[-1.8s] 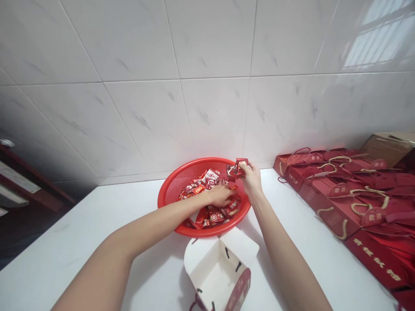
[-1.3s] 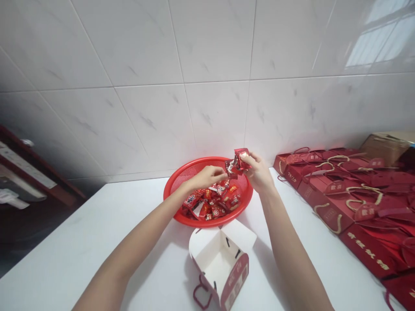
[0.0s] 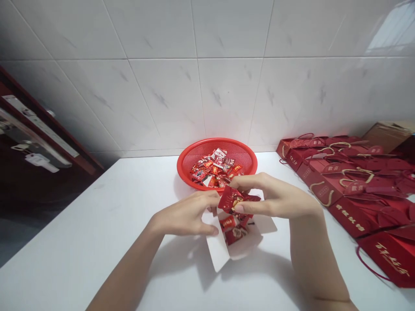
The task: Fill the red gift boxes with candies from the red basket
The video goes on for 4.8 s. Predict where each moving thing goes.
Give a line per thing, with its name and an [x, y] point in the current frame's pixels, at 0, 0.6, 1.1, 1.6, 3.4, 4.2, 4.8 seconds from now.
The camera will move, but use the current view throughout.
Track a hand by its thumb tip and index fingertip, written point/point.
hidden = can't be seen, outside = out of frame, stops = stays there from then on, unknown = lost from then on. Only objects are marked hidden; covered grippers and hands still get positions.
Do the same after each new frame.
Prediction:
red gift box with cord handles: [237, 233] [230, 220] [231, 219] [232, 217] [238, 220] [241, 220] [251, 206]
handful of dark red wrapped candies: [236, 202] [233, 195] [230, 216] [230, 216] hidden hidden hidden
left hand: [220, 232]/[231, 221] [218, 216]/[224, 206] [215, 216]/[226, 197] [224, 213]/[227, 203] [236, 218]/[241, 206] [241, 200]/[240, 187] [271, 188]/[267, 167]
right hand: [234, 208]/[235, 208] [235, 195]/[236, 201] [236, 189]/[227, 187] [251, 206]/[246, 192] unknown

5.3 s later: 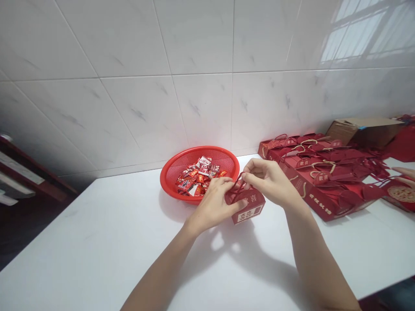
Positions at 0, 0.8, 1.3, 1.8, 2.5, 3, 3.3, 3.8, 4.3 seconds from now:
red gift box with cord handles: [245, 202] [249, 209] [249, 212] [249, 213] [247, 211] [249, 211] [246, 211] [238, 214] [248, 207]
left hand: [246, 202]/[241, 195] [247, 206]/[245, 199] [252, 211]/[252, 196] [252, 211]/[253, 195] [247, 208]/[245, 194] [244, 219]/[237, 227] [245, 196]/[245, 200] [241, 187]/[243, 188] [245, 204]/[243, 195]
right hand: [242, 176]/[245, 179] [241, 193]/[241, 189] [241, 195]/[241, 195] [240, 196]/[241, 195] [241, 189]/[244, 187] [241, 189]/[242, 190] [242, 184]/[243, 187] [236, 199]/[235, 187] [243, 188]/[239, 181]

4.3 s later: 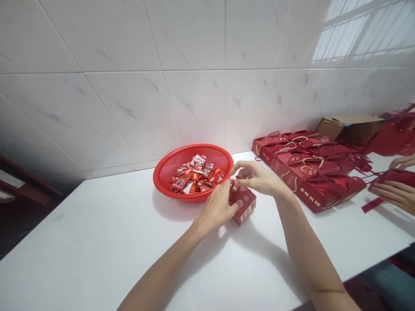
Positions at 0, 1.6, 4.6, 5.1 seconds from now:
red gift box with cord handles: [242, 203] [364, 202] hidden hidden
left hand: [239, 200]/[237, 191] [248, 216]/[254, 216] unknown
right hand: [236, 184]/[232, 178] [373, 173]/[376, 171] [223, 248]/[218, 246] [226, 248]/[218, 248]

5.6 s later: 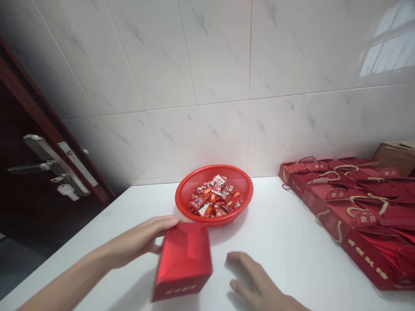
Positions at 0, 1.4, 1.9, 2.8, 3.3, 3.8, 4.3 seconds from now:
shiny red gift box with rounded flaps: [184, 260] [225, 254] [230, 270] [227, 280] [226, 279] [230, 272] [229, 259]
left hand: [176, 219]/[183, 227] [214, 251]/[198, 250] [209, 240]/[222, 244] [200, 305]/[211, 234] [205, 307]/[211, 231] [204, 306]/[213, 230] [203, 272]/[212, 225]
right hand: [232, 283]/[227, 260] [248, 249]/[244, 227] [236, 268]/[239, 272] [249, 282]/[242, 260] [256, 291]/[226, 255] [250, 288]/[241, 238] [250, 256]/[243, 232]

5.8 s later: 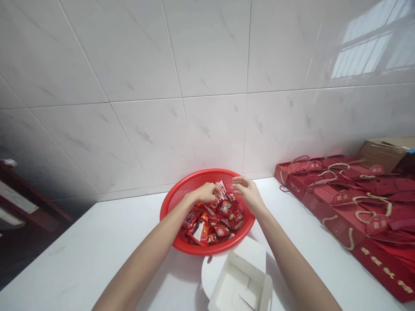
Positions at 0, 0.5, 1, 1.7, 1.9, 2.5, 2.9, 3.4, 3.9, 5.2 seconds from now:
left hand: [215, 202]/[220, 201] [217, 187]/[217, 193] [226, 184]/[224, 180] [217, 218]/[222, 213] [219, 226]/[221, 220] [221, 220]/[228, 222] [218, 230]/[229, 221] [217, 205]/[224, 208] [215, 187]/[212, 192] [228, 181]/[226, 177]
right hand: [233, 185]/[232, 181] [232, 186]/[232, 182] [226, 189]/[228, 182] [227, 188]/[230, 184] [227, 188]/[230, 184] [228, 188]/[229, 185] [228, 187]/[229, 185] [230, 184]/[230, 181] [224, 189]/[223, 187] [230, 183]/[230, 178]

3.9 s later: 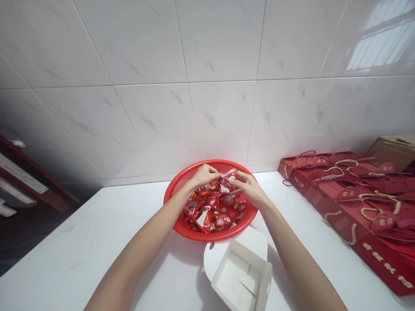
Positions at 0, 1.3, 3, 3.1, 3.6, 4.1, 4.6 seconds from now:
shiny red gift box with rounded flaps: [239, 274] [239, 274] [239, 274] [239, 274] [239, 274] [239, 274] [243, 288]
handful of red and white wrapped candies: [230, 177] [238, 177] [241, 173] [241, 173] [238, 174] [243, 210] [248, 257]
small red wrapped candy: hidden hidden hidden hidden [228, 195] [227, 255] [244, 308]
left hand: [218, 177]/[215, 182] [232, 172]/[229, 167] [242, 212]/[243, 210] [243, 212]/[243, 211] [235, 197]/[233, 202] [234, 245]/[237, 241] [221, 294]/[225, 272]
right hand: [227, 179]/[226, 178] [234, 173]/[234, 169] [239, 170]/[242, 167] [239, 170]/[242, 167] [239, 170]/[241, 167] [246, 214]/[239, 200] [249, 265]/[241, 259]

